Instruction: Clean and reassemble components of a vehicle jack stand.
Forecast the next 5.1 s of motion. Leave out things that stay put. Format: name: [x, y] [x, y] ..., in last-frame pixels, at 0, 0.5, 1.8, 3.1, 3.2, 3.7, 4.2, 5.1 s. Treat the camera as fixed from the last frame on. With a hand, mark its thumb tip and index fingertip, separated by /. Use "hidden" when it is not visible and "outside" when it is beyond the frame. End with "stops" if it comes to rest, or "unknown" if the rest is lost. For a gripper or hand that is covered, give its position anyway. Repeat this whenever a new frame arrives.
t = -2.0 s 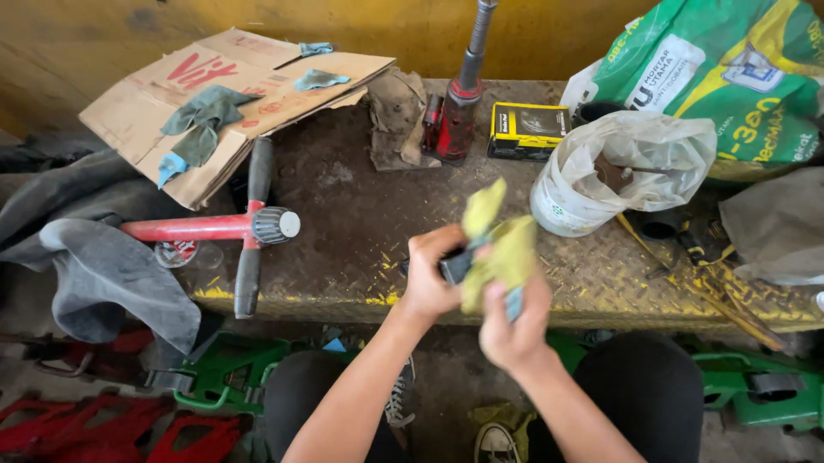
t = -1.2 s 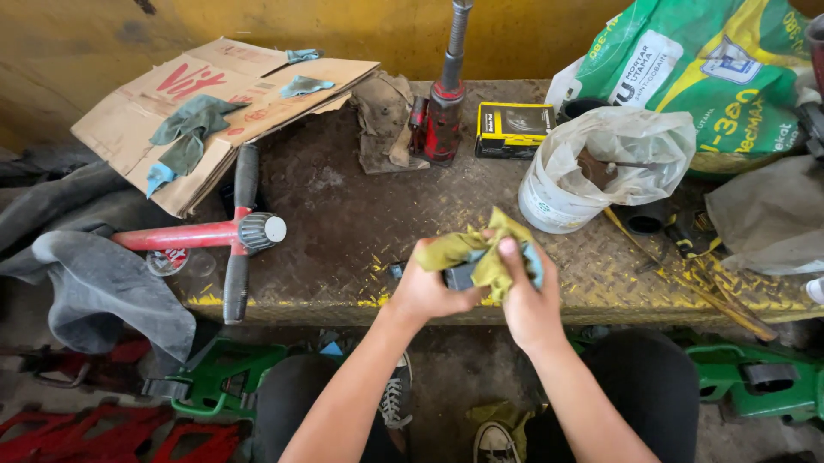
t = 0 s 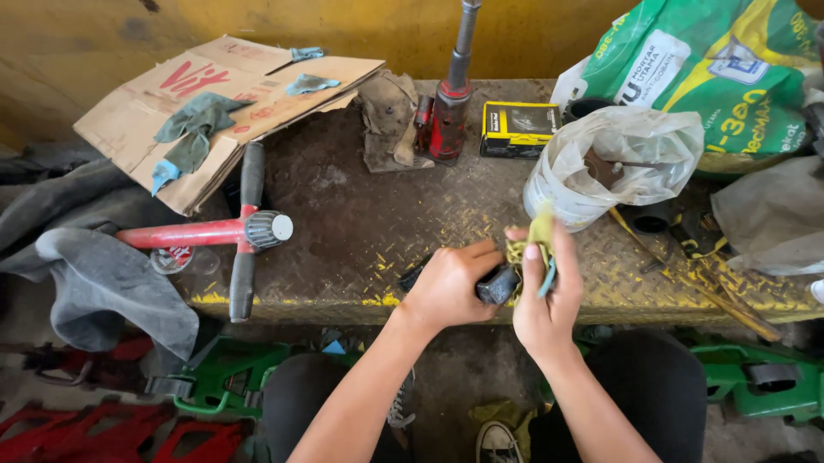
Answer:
black toothed ratchet bar: [487, 283] [483, 286] [466, 253] [462, 255] [464, 255] [422, 266] [393, 227] [409, 228]
yellow rag with blue-grey patch: [536, 253] [524, 277] [515, 236] hidden hidden [448, 262] [452, 246] [459, 241]
left hand: [496, 299]/[499, 268] [498, 302]/[501, 265] [493, 252]/[473, 222] [489, 267]/[463, 243] [487, 267]/[462, 238] [417, 202]/[433, 224] [329, 185]/[349, 198] [365, 185]/[386, 189]
right hand: [533, 247]/[536, 220] [527, 277]/[523, 281] [522, 237]/[529, 216] [446, 271]/[447, 267] [446, 271]/[445, 262] [443, 259]/[439, 252] [446, 249]/[451, 233] [461, 241]/[465, 228]

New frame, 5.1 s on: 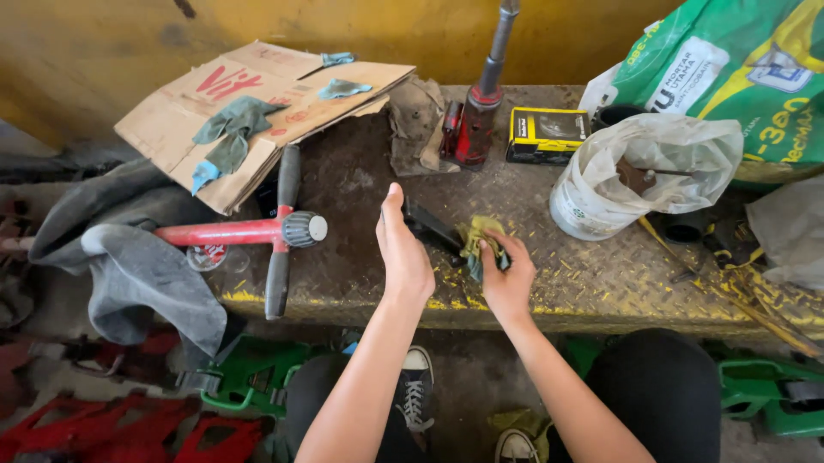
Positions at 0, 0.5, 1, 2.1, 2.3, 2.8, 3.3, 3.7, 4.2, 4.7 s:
black toothed ratchet bar: [435, 231] [459, 235] [463, 239] [430, 231] stops
yellow rag with blue-grey patch: [483, 244] [482, 232] [502, 237] [487, 242] [486, 253] [497, 250] [497, 252] [487, 243] [478, 247] [484, 242]
left hand: [393, 189]/[412, 193] [451, 199]/[453, 223] [478, 213]/[487, 231] [372, 194]/[393, 209] [371, 194]/[391, 210] [365, 197]/[380, 212] [366, 199]/[380, 215] [366, 199]/[383, 213] [371, 199]/[390, 213] [376, 197]/[395, 212]
right hand: [485, 244]/[489, 232] [488, 259]/[485, 215] [507, 264]/[508, 227] [488, 248]/[496, 234] [502, 250]/[489, 262] [498, 245]/[498, 260] [499, 245]/[499, 263] [479, 254]/[492, 236] [482, 255]/[482, 239] [494, 258]/[507, 239]

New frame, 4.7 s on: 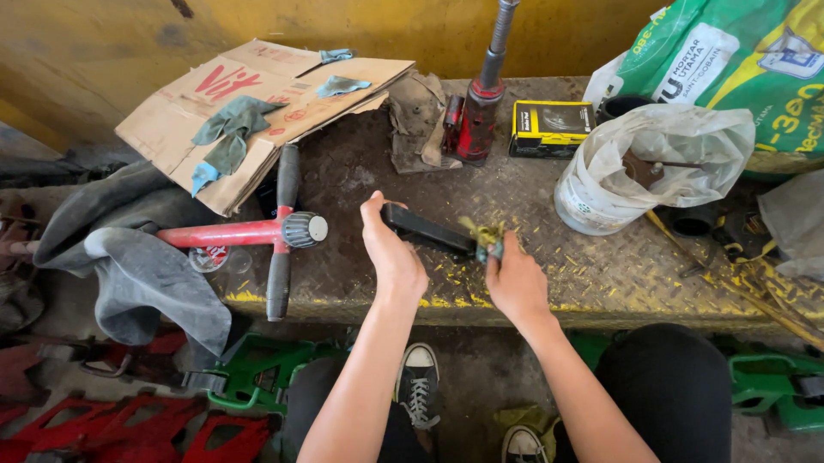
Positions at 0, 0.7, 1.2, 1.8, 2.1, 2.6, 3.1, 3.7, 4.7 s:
black toothed ratchet bar: [430, 231] [444, 239] [467, 243] [443, 236] [437, 233] [435, 234] [440, 219] [462, 204] [438, 176]
yellow rag with blue-grey patch: [485, 239] [479, 249] [489, 241] [478, 251] [480, 250] [497, 253] [488, 243] hidden hidden
left hand: [373, 196]/[393, 211] [401, 207]/[420, 226] [453, 217]/[458, 244] [398, 200]/[421, 215] [387, 193]/[408, 212] [380, 193]/[402, 212] [449, 184]/[444, 206] [490, 182]/[472, 206] [459, 172]/[413, 158]
right hand: [495, 255]/[508, 236] [485, 265]/[499, 242] [491, 260]/[494, 237] [483, 269]/[492, 245] [480, 269]/[492, 248] [503, 272]/[516, 250] [501, 264]/[492, 230] [480, 251]/[481, 239] [497, 190]/[451, 208]

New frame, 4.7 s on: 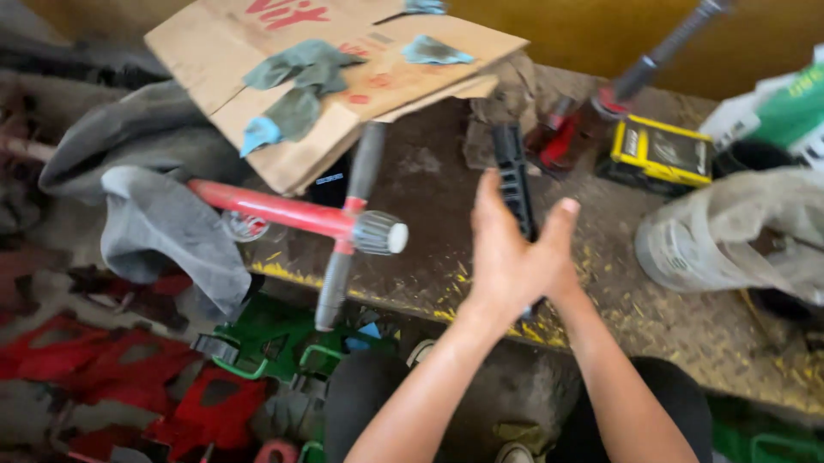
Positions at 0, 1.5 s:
black toothed ratchet bar: [514, 186] [678, 340]
left hand: [570, 205]/[507, 168] [584, 237]/[563, 219]
right hand: [565, 210]/[506, 216] [710, 370]/[730, 340]

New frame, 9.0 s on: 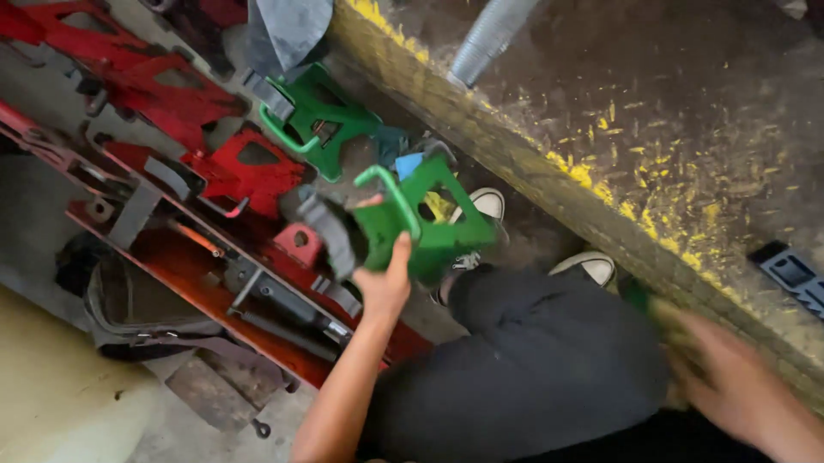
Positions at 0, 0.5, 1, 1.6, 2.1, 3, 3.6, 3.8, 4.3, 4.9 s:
yellow rag with blue-grey patch: [677, 345] [447, 204] [439, 194] [676, 224] [820, 214] [770, 208] outside outside outside outside
green jack stand: [399, 225] [323, 279] [268, 269] [356, 293] hidden [768, 75] outside outside outside outside
small bright blue cloth scrap: [408, 165] [408, 165] [492, 146] outside outside outside outside outside outside outside
left hand: [403, 234]/[372, 205] [268, 362]/[195, 301] [160, 339]/[172, 301] [251, 361]/[176, 264] unknown
right hand: [671, 364]/[662, 306] [448, 208]/[430, 189] [444, 192]/[448, 183] [689, 202]/[699, 177] outside [753, 220]/outside outside outside outside outside

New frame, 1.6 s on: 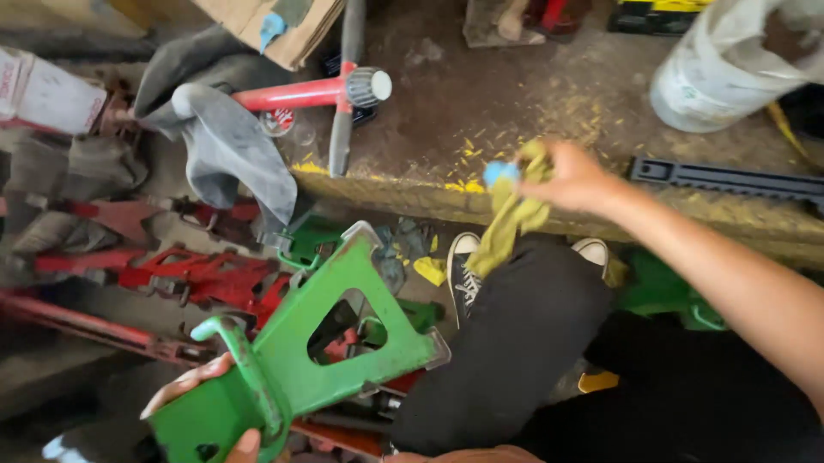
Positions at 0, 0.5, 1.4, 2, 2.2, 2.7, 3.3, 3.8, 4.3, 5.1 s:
yellow rag with blue-grey patch: [512, 208] [614, 146] [600, 156] [634, 109] [632, 93] [638, 116] [628, 138] [651, 127] stops
green jack stand: [303, 354] [479, 180] [470, 112] [540, 86] [536, 74] [528, 80] [528, 77] [535, 83] [533, 79] [539, 72]
small bright blue cloth scrap: [500, 172] [670, 107] [627, 88] [618, 57] [611, 45] [637, 29] [625, 42] [589, 1] [581, 42] [590, 4]
left hand: [241, 415]/[185, 372] [442, 245]/[363, 112] [463, 119]/[416, 92] [543, 72]/[504, 19] [562, 63]/[524, 19] [557, 64]/[521, 19] [562, 55]/[529, 28] [576, 51]/[551, 21] [573, 46]/[545, 24] [579, 44]/[551, 19]
right hand: [518, 189]/[519, 169] [634, 129]/[644, 103] [600, 169]/[630, 113] [642, 97]/[643, 72] [650, 74]/[641, 59] [653, 86]/[665, 47] [641, 110]/[632, 87] [575, 160]/[567, 130] [584, 144]/[578, 129] [574, 129]/[569, 112]

